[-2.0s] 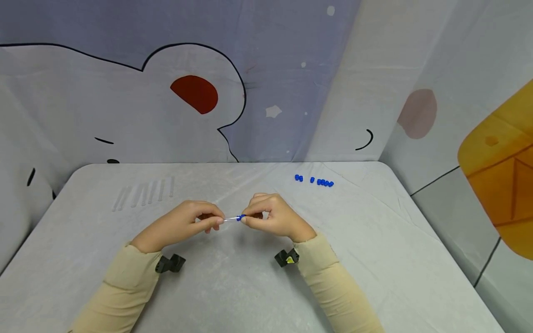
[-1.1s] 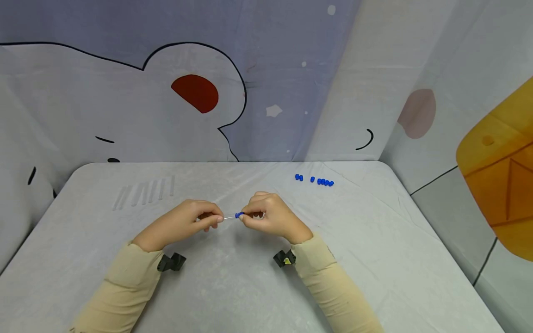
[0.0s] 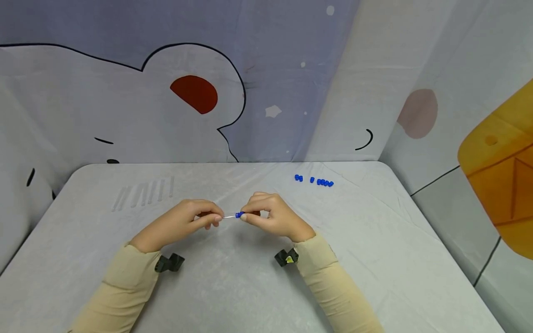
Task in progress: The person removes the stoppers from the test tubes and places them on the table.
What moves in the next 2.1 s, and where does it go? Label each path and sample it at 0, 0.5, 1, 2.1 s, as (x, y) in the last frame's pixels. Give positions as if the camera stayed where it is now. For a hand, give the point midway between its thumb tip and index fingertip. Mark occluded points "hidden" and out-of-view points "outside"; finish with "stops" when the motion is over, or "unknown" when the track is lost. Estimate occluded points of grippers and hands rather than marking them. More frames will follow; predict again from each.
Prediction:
blue stopper: (239, 215) (238, 209) (239, 207) (245, 204)
right hand: (238, 217) (238, 210) (239, 206) (244, 202)

